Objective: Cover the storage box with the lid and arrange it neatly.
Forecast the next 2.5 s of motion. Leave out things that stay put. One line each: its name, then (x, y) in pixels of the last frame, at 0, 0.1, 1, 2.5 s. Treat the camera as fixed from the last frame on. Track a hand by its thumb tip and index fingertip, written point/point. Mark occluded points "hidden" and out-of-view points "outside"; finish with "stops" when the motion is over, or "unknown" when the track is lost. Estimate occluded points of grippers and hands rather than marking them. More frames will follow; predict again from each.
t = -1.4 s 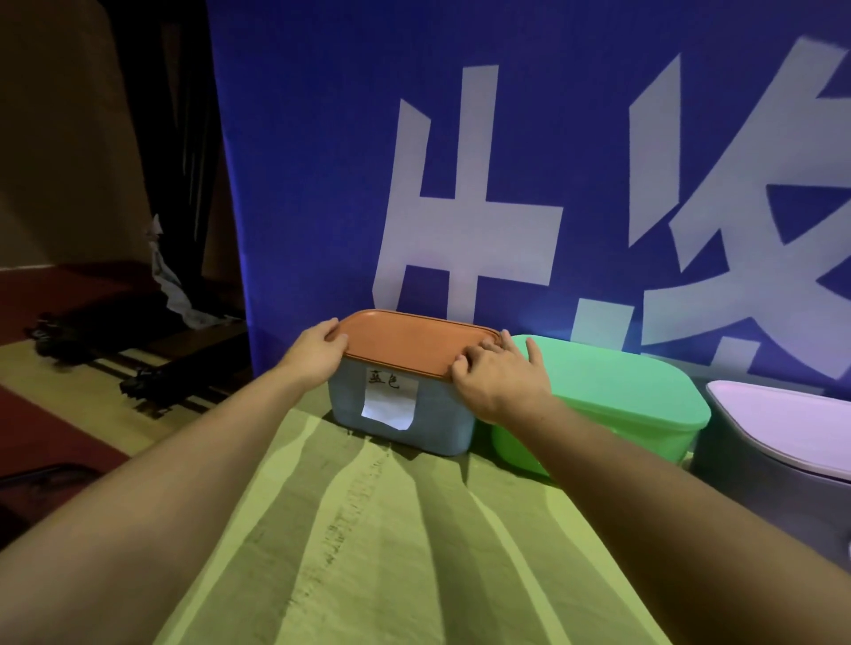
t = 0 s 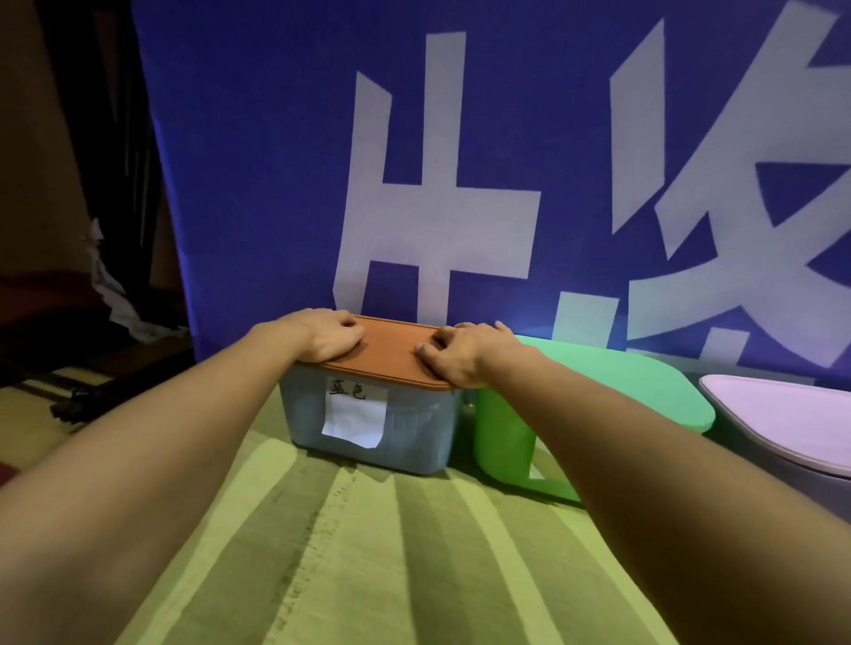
light purple box lid: (795, 419) (795, 419) (795, 419) (714, 410)
left hand: (359, 326)/(354, 317) (361, 326)/(355, 320) (777, 454)/(774, 386) (842, 420)/(749, 384)
right hand: (416, 339)/(436, 330) (414, 340)/(434, 332) outside/(836, 407) outside

